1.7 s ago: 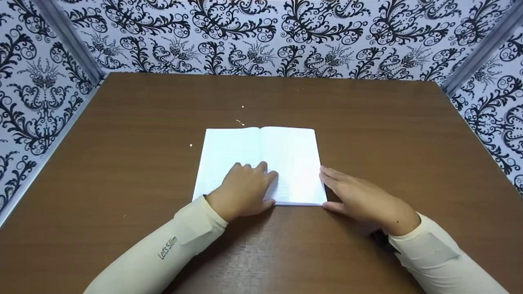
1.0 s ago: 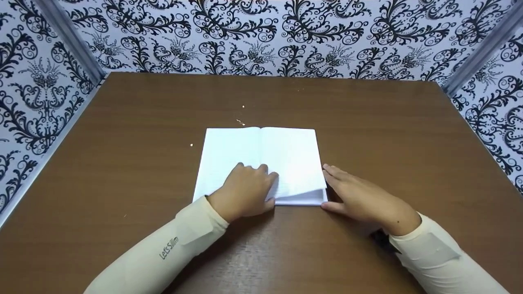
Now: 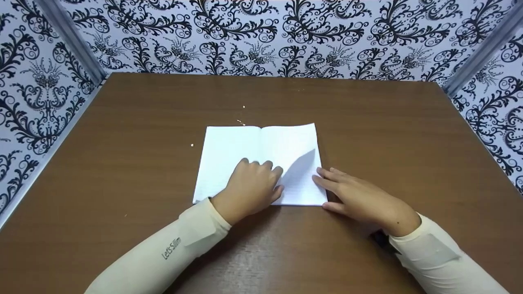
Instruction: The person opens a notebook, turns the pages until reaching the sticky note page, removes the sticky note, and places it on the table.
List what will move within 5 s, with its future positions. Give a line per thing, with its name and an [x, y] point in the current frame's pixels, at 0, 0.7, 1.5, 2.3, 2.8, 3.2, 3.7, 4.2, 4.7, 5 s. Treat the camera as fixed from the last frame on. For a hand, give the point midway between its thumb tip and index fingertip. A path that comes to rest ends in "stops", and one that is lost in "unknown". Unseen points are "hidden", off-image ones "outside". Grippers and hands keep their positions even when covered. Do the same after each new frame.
left hand: [278, 184] [275, 172] [274, 149] [246, 156] [226, 165] [215, 176] [216, 185] [214, 186] [229, 181] [240, 179]

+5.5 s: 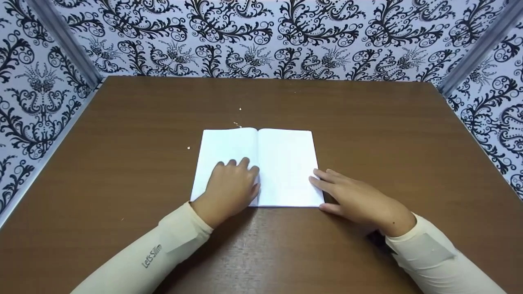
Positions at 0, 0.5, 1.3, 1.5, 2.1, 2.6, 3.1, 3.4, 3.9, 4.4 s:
left hand: [255, 181] [269, 185] [274, 196] [273, 195] [273, 194] [272, 193] [273, 188] [275, 185] [281, 175] [281, 162]

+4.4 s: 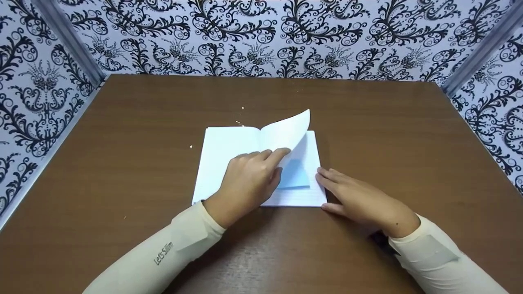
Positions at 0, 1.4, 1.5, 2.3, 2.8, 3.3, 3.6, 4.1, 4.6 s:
left hand: [284, 161] [234, 164] [231, 165] [214, 180] [208, 190] [209, 191] [209, 193] [218, 188] [248, 176]

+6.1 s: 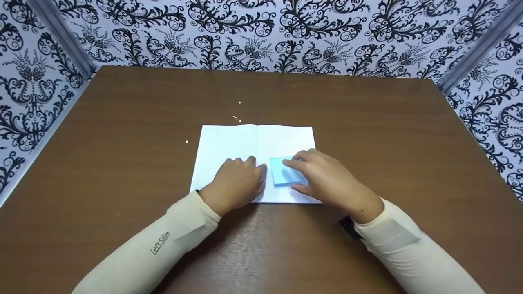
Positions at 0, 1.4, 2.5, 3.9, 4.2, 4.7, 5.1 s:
blue sticky note: [284, 171] [279, 166] [287, 157] [297, 142] [301, 139] [310, 129] [323, 134]
right hand: [289, 177] [284, 172] [295, 159] [309, 140] [312, 137] [319, 132] [332, 136]

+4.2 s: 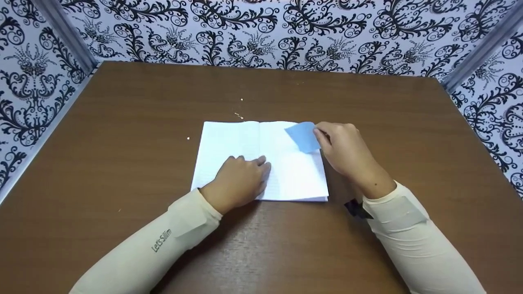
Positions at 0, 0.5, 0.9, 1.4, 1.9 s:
blue sticky note: [303, 136] [313, 127] [326, 132] [332, 141] [333, 147]
right hand: [315, 135] [322, 130] [335, 134] [342, 144] [341, 156]

